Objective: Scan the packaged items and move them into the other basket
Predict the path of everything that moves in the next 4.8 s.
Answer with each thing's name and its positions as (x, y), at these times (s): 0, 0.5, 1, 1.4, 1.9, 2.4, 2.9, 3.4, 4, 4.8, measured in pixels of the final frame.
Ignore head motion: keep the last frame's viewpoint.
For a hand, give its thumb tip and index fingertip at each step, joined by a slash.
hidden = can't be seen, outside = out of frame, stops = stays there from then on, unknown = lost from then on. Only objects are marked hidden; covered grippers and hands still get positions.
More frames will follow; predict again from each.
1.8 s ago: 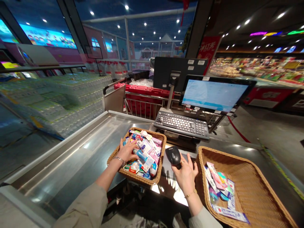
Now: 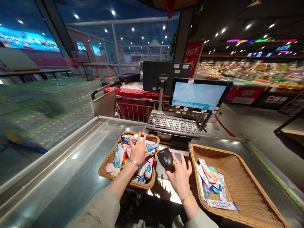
black handheld barcode scanner: (165, 158) (165, 159) (166, 158) (166, 158) (165, 159) (172, 160) (184, 164) (200, 170) (226, 180) (233, 181)
small blue tube-shaped package: (152, 147) (154, 146) (156, 146) (156, 146) (156, 145) (159, 145) (170, 147) (180, 149) (192, 158) (203, 164)
left hand: (152, 151)/(148, 148) (153, 151)/(149, 148) (155, 151)/(150, 148) (155, 150)/(151, 148) (155, 150)/(151, 147) (159, 149)/(155, 147) (170, 149)/(169, 145) (182, 152)/(184, 146) (194, 156)/(202, 153) (200, 156)/(208, 151)
right hand: (169, 168)/(168, 164) (169, 169)/(167, 164) (171, 169)/(168, 163) (170, 169)/(168, 163) (169, 169)/(166, 164) (176, 170)/(175, 159) (189, 176)/(188, 164) (203, 180)/(205, 169) (226, 189)/(231, 182) (232, 189)/(236, 185)

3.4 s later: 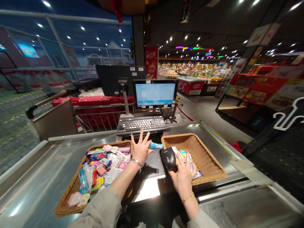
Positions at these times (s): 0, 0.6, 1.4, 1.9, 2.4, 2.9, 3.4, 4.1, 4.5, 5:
black handheld barcode scanner: (169, 158) (188, 158) (192, 156) (172, 151) (156, 152) (146, 155) (141, 157) (140, 157) (140, 158) (144, 158)
small blue tube-shaped package: (156, 146) (167, 150) (175, 152) stops
white flat packet with red edge: (113, 175) (113, 175) (113, 175) (113, 175) (113, 175) (113, 175) (113, 175) (113, 175) (107, 169) (108, 162)
left hand: (153, 149)/(153, 142) (164, 148)/(168, 143) (168, 147)/(172, 140) (150, 149)/(152, 141) (133, 155)/(135, 147) (117, 164)/(119, 156) (113, 174)/(114, 164) (114, 173)/(110, 173) (107, 162)/(104, 166) (106, 155)/(104, 160)
right hand: (172, 166)/(173, 156) (188, 165)/(191, 158) (192, 163)/(194, 159) (172, 157)/(176, 152) (157, 159)/(158, 153) (147, 162)/(148, 157) (142, 164)/(143, 159) (142, 164)/(142, 159) (142, 166)/(142, 160) (146, 166)/(146, 159)

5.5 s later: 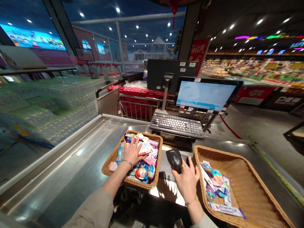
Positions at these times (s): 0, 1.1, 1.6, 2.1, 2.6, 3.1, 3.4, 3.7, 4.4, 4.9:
black handheld barcode scanner: (174, 159) (173, 159) (175, 161) (176, 162) (176, 162) (175, 162) (175, 162) (177, 161) (193, 164) (207, 170)
white flat packet with red edge: (145, 148) (150, 144) (156, 143) (161, 142) (162, 142) (162, 142) (162, 141) (163, 141) (175, 142) (187, 147)
left hand: (146, 156)/(143, 145) (151, 151)/(145, 138) (157, 150)/(151, 137) (161, 149)/(156, 137) (163, 149)/(157, 136) (163, 148)/(157, 135) (163, 147)/(157, 135) (165, 147)/(158, 134) (175, 148)/(171, 134) (186, 153)/(186, 138)
right hand: (175, 168)/(176, 161) (175, 169)/(174, 161) (177, 171)/(177, 165) (177, 173)/(176, 167) (179, 173)/(177, 165) (178, 173)/(176, 166) (178, 173)/(176, 167) (180, 172)/(178, 166) (195, 174)/(195, 165) (207, 179)/(211, 171)

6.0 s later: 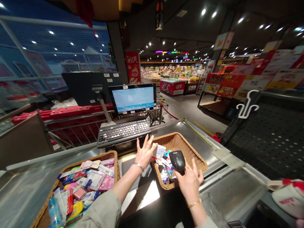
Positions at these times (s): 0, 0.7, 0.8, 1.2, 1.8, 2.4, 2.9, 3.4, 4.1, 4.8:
black handheld barcode scanner: (177, 160) (175, 158) (170, 156) (154, 158) (138, 164) (130, 166) (127, 163) (125, 162) (127, 163) (127, 165)
white flat packet with red edge: (159, 152) (172, 161) (174, 163) (182, 169) stops
pale purple flat packet: (95, 179) (95, 179) (95, 179) (95, 179) (95, 179) (95, 179) (96, 179) (96, 181) (103, 177) (107, 167)
left hand: (155, 156)/(158, 144) (156, 156)/(155, 143) (153, 157)/(151, 143) unknown
right hand: (177, 168)/(179, 163) (174, 165)/(177, 160) (169, 164)/(173, 159) (154, 166)/(157, 160) (140, 172)/(141, 165) (132, 174)/(133, 168) (129, 171)/(130, 165) (127, 170)/(128, 165) (130, 170)/(130, 166) (131, 172)/(129, 165)

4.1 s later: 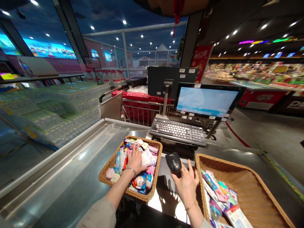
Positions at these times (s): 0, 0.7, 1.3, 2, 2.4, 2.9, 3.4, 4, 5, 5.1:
black handheld barcode scanner: (173, 163) (174, 164) (173, 165) (171, 165) (169, 166) (170, 167) (172, 168) (180, 169) (205, 183) (208, 185)
pale purple flat packet: (147, 157) (154, 153) (157, 152) (156, 152) (157, 153) (157, 153) (159, 153) (163, 155) (189, 165) (193, 167)
left hand: (148, 167)/(142, 152) (155, 160)/(151, 145) (156, 159)/(154, 144) (156, 159)/(155, 144) unknown
right hand: (175, 172)/(175, 167) (176, 175)/(175, 166) (175, 175)/(174, 166) (174, 176)/(172, 168) (173, 177)/(170, 171) (174, 179)/(171, 174) (176, 179)/(173, 174) (183, 181)/(182, 171) (206, 196)/(209, 185) (209, 198)/(214, 187)

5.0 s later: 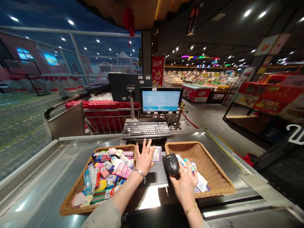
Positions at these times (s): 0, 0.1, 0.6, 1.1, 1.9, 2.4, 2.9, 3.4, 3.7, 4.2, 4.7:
black handheld barcode scanner: (171, 164) (173, 165) (183, 167) (191, 167) (199, 170) (191, 167) (175, 163) (161, 162) (155, 163) (152, 163) (152, 160)
pale purple flat packet: (156, 154) (159, 154) (169, 156) (175, 156) (192, 170) stops
left hand: (154, 162)/(155, 146) (156, 162)/(157, 146) (163, 160)/(167, 147) (169, 160)/(174, 149) (177, 158)/(182, 149) (172, 161)/(172, 146) (158, 164)/(156, 147) (142, 167)/(138, 150) (132, 168)/(128, 152) (124, 170)/(123, 154) (121, 163)/(124, 151)
right hand: (173, 173)/(174, 164) (175, 173)/(177, 164) (183, 174)/(187, 165) (190, 174)/(194, 167) (200, 178)/(201, 173) (190, 175)/(194, 168) (176, 170)/(178, 163) (162, 170)/(164, 162) (157, 170)/(157, 164) (153, 171)/(154, 163) (154, 168)/(154, 162)

